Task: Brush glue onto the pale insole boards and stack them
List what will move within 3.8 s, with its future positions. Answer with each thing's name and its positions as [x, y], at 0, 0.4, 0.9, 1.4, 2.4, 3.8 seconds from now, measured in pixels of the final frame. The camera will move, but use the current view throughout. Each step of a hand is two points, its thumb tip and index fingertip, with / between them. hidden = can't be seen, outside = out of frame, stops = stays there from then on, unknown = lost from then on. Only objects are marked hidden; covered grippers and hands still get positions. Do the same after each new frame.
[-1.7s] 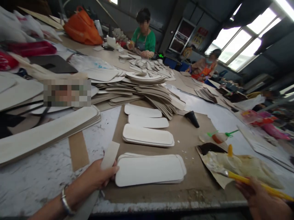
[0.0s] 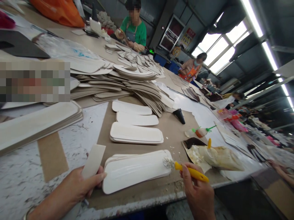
yellow-handled glue brush: [186, 170] [143, 182] [192, 174] [186, 177] [169, 186] [143, 169]
bunch of thin pale strips: [90, 171] [91, 171] [90, 171] [66, 213] outside [84, 195]
thin pale strip: hidden hidden hidden hidden [157, 187] [141, 177]
left hand: [108, 171]/[100, 181] [110, 171]/[102, 181] [109, 171]/[100, 184] [99, 179]/[104, 185] outside [114, 172]/[103, 181]
right hand: [185, 169]/[183, 167] [150, 178]/[145, 178] [189, 173]/[187, 169] unknown

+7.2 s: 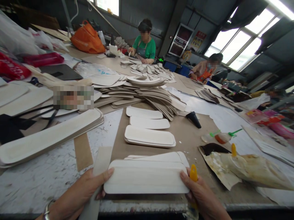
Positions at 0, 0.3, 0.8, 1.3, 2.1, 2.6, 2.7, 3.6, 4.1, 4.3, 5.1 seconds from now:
yellow-handled glue brush: [193, 182] [195, 161] [193, 165] [154, 175] [182, 169] [196, 167] [199, 167] [147, 177] [184, 182] [168, 178] [135, 163]
bunch of thin pale strips: [97, 180] [107, 159] [112, 167] [98, 191] [110, 171] [110, 168] [111, 168] [113, 186] [115, 203] [93, 200] [105, 185]
pale insole board: [146, 177] [152, 150] [150, 138] stops
thin pale strip: [146, 177] [152, 150] [150, 138] stops
thin pale strip: hidden hidden hidden hidden hidden hidden hidden [133, 166] [171, 201] [161, 194] [149, 181]
left hand: [118, 168]/[109, 185] [129, 138]/[121, 153] [126, 170]/[117, 183] [123, 171]/[118, 177] [123, 171]/[115, 183] [123, 170]/[117, 179] [123, 169]/[115, 180] [130, 188]/[132, 203] [129, 203]/[122, 213] [118, 172]/[114, 180] [126, 167]/[120, 175]
right hand: [180, 171]/[181, 181] [183, 145]/[185, 157] [197, 151]/[183, 157] [151, 167]/[149, 171] [176, 164]/[178, 167] [191, 161]/[191, 164] [193, 162]/[194, 165] [129, 175]/[134, 185] [170, 169]/[170, 179] [154, 183]/[161, 190] [130, 170]/[135, 171]

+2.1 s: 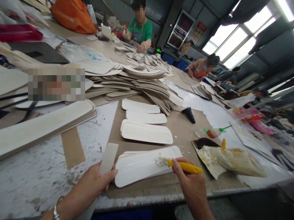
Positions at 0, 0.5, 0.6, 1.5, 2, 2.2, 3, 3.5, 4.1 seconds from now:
yellow-handled glue brush: [179, 165] [193, 162] [196, 163] [148, 177] [183, 179] [167, 175] [132, 159] [178, 158] [173, 157]
bunch of thin pale strips: [105, 168] [105, 165] [106, 165] [110, 189] [112, 203] [87, 201] [100, 183] [108, 168] [109, 164]
thin pale strip: hidden hidden hidden [133, 166] [170, 198] [159, 191] [146, 176] [145, 165] [142, 166]
left hand: [120, 168]/[111, 180] [119, 166]/[112, 175] [119, 166]/[110, 176] [131, 192]/[131, 204] [127, 203]/[120, 212] [115, 170]/[110, 178] [123, 164]/[117, 172] [124, 166]/[114, 180] [122, 167]/[112, 178]
right hand: [175, 160]/[175, 162] [188, 157]/[188, 159] [191, 158]/[191, 160] [128, 177]/[133, 185] [171, 167]/[169, 175] [153, 180]/[159, 186] [127, 167]/[132, 166] [172, 158]/[173, 163] [170, 159]/[171, 160]

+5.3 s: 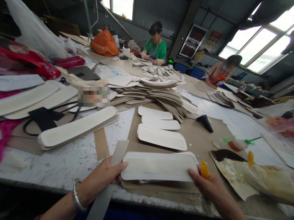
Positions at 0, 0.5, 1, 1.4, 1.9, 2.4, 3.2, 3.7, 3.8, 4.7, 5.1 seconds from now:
yellow-handled glue brush: [204, 174] [207, 187] [207, 189] [205, 179] [222, 184] [218, 196] [180, 173] [173, 169] [175, 169] [191, 172] [190, 175]
bunch of thin pale strips: [110, 177] [110, 175] [117, 166] [123, 157] hidden hidden [131, 166] [129, 168] [130, 168] [133, 162] [133, 160]
pale insole board: [159, 166] [158, 171] [158, 167] [159, 159] [158, 145] [156, 134] stops
thin pale strip: [159, 166] [158, 171] [157, 167] [159, 159] [157, 146] [156, 134] stops
left hand: [130, 162]/[124, 171] [129, 160]/[126, 167] [131, 159]/[123, 172] [137, 151]/[128, 163] unknown
right hand: [188, 168]/[198, 181] [193, 175]/[195, 187] [196, 170]/[195, 183] [194, 164]/[195, 176] [233, 183]/[209, 177] [211, 186]/[203, 187] [192, 163]/[171, 168] [164, 162]/[166, 168] [164, 163]/[165, 168] [187, 169]/[185, 164] [187, 172]/[183, 166]

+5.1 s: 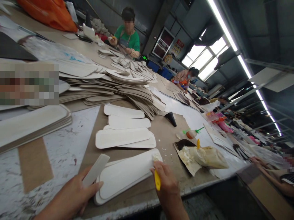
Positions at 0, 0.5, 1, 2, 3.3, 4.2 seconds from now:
yellow-handled glue brush: [157, 174] [136, 184] [141, 181] [136, 170] [134, 171] [114, 170]
bunch of thin pale strips: [93, 174] [80, 184] [79, 184] [78, 193] outside [81, 219]
thin pale strip: hidden hidden hidden hidden [128, 187] [120, 181]
left hand: [104, 179]/[101, 172] [97, 186]/[95, 182] [94, 186]/[94, 181] [101, 184]/[98, 201] outside [85, 198]/[98, 193]
right hand: [154, 171]/[151, 166] [130, 183]/[127, 183] [136, 178]/[133, 179] [125, 172]/[124, 178] [124, 181]/[133, 187] [115, 178]/[119, 177]

